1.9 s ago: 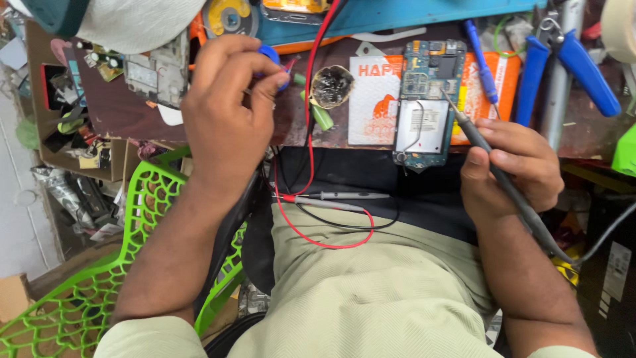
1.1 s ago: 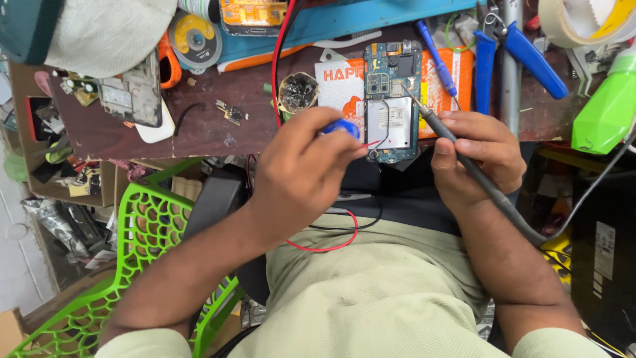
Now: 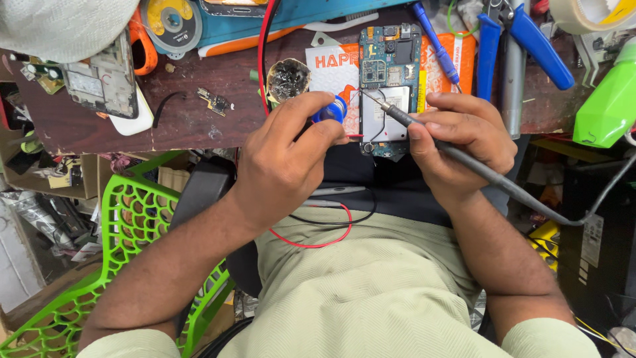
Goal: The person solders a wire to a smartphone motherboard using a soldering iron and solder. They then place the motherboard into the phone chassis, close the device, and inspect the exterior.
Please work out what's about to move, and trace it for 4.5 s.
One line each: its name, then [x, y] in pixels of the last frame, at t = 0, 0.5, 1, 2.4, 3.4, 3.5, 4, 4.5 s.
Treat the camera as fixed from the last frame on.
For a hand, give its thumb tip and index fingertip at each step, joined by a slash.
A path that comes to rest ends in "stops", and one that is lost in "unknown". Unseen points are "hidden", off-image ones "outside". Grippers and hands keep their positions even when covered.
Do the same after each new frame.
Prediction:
grey soldering iron: [449, 150] [449, 149] [463, 151] [466, 170] [455, 171] stops
blue solder wire spool: [330, 111] [331, 112] [322, 105] [293, 114] stops
short red wire: [354, 136] [354, 137] [348, 128] [373, 106] stops
left hand: [340, 136]/[333, 131] [342, 136]/[333, 132] [324, 126]/[326, 121] [376, 117]/[362, 130] [376, 120]/[362, 137] stops
right hand: [410, 120]/[432, 125] [411, 121]/[435, 125] [423, 118]/[447, 122] [432, 139]/[456, 146] [421, 140]/[451, 151] [420, 140]/[449, 154] [413, 142]/[443, 159] [417, 144]/[446, 164]

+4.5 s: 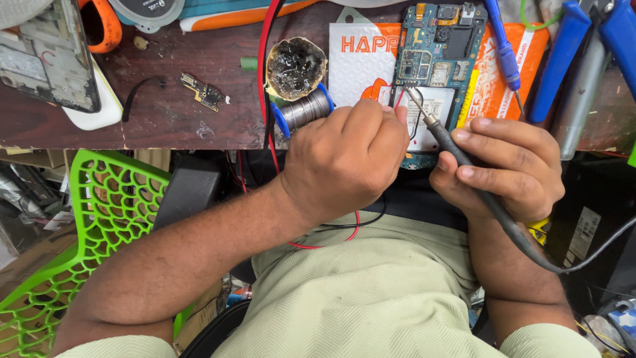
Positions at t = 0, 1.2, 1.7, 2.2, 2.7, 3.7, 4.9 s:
grey soldering iron: [478, 181] [478, 181] [481, 181] [478, 180] [489, 180] [526, 153] [485, 165]
left hand: [397, 115]/[384, 131] [395, 115]/[380, 137] [398, 115]/[379, 139] [395, 115]/[380, 137] [400, 115]/[380, 138] [400, 113]/[376, 140] [395, 121]/[373, 138]
right hand: [437, 143]/[470, 170] [438, 142]/[472, 168] [444, 144]/[478, 168] [440, 142]/[475, 170] [457, 152]/[488, 169] [468, 172]/[496, 157] [390, 169]/[450, 175]

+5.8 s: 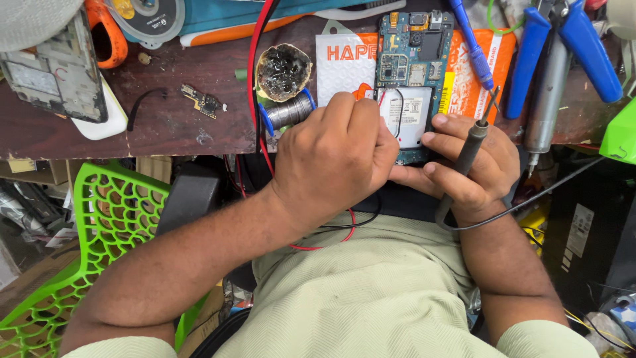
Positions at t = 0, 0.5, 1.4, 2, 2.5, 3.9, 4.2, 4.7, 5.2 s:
grey soldering iron: [465, 161] [462, 155] [448, 149] [441, 139] [424, 139] [438, 118] [450, 131] [412, 116] [507, 163]
smartphone motherboard assembly: [410, 87] [405, 86] [398, 84] [388, 86] [386, 85] [387, 78] stops
short red wire: [381, 98] [378, 97] [370, 96] [366, 98] stops
left hand: [380, 121]/[362, 133] [376, 122]/[360, 133] [392, 127]/[370, 127] [375, 130]/[374, 123] [349, 152]/[359, 139] [369, 163]/[370, 155] [372, 161]/[371, 152] [368, 161]/[363, 159] [375, 157]/[381, 138]
right hand: [384, 165]/[436, 169] [382, 165]/[433, 164] [377, 200]/[427, 158] [371, 156]/[417, 153] [394, 146]/[411, 153] [405, 131]/[431, 131] [410, 132]/[435, 132] [401, 132]/[409, 130] [429, 179]/[494, 185]

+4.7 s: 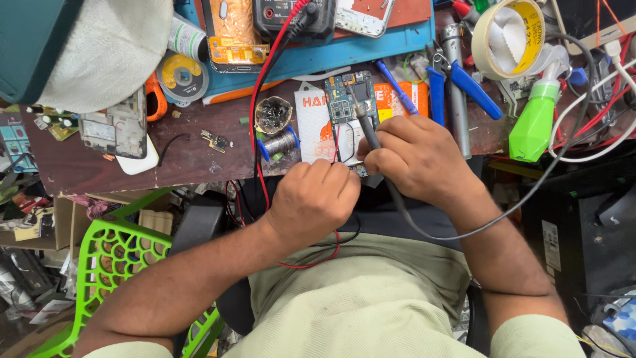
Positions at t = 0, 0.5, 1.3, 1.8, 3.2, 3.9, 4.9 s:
grey soldering iron: [376, 149] [449, 174] [393, 188] [397, 187] [396, 187] [398, 182] hidden
left hand: [347, 187]/[342, 186] [351, 183]/[353, 167] [348, 182]/[352, 168] [347, 186]/[342, 181] [343, 179]/[346, 171] [343, 187]/[341, 178] [352, 186]/[348, 183]
right hand: [370, 162]/[375, 159] [395, 195]/[441, 191] [366, 174]/[389, 197] [364, 174]/[394, 197] [355, 175]/[388, 194] [362, 170]/[391, 192] unknown

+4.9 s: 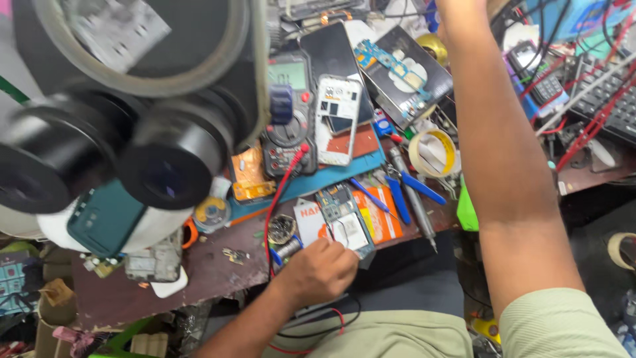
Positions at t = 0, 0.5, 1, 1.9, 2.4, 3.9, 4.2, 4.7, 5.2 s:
smartphone motherboard assembly: [345, 219] [349, 227] [342, 220] [361, 221] [349, 227] [352, 226] [351, 224] [348, 228] [347, 230]
short red wire: [331, 232] [334, 241] [330, 235] [348, 234] [340, 244] [342, 245] [341, 245] stops
left hand: [347, 272]/[344, 270] [354, 283]/[351, 274] [346, 268]/[349, 260] [345, 244]/[340, 253] [351, 254]/[346, 267] [348, 259]/[344, 261] [347, 257]/[344, 260] [345, 256]/[338, 269] [346, 255]/[334, 253]

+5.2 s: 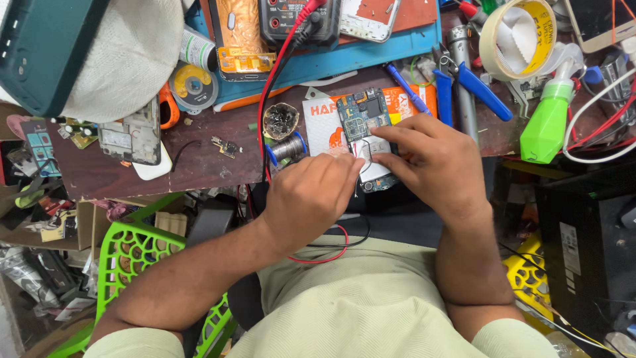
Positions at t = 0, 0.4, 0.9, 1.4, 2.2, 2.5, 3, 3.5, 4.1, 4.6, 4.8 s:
smartphone motherboard assembly: [369, 139] [368, 135] [388, 136] [387, 137] [387, 136] [386, 135] [387, 129] [398, 142] [378, 141] stops
white phone chassis frame: [369, 15] [369, 15] [369, 15] [369, 15] [369, 15] [369, 15] [369, 15] [369, 15] [369, 15] outside [407, 65]
short red wire: [354, 149] [364, 144] [377, 137] [376, 136] [387, 156] stops
left hand: [361, 168]/[348, 164] [374, 158]/[366, 154] [371, 165]/[366, 133] [368, 166]/[367, 128] [362, 158]/[363, 130] [363, 157]/[364, 129] [362, 164]/[366, 131] [363, 166]/[372, 136] [358, 172]/[365, 147] [365, 173]/[367, 151] [365, 175]/[366, 154]
right hand: [374, 160]/[375, 131] [369, 157]/[373, 141] [388, 142]/[394, 129] [398, 132]/[399, 126] [403, 153]/[412, 129] [398, 151]/[407, 116] [404, 137]/[423, 99] [423, 146]/[439, 109] [401, 25]/[430, 1] [439, 51]/outside [447, 94]/[495, 36]

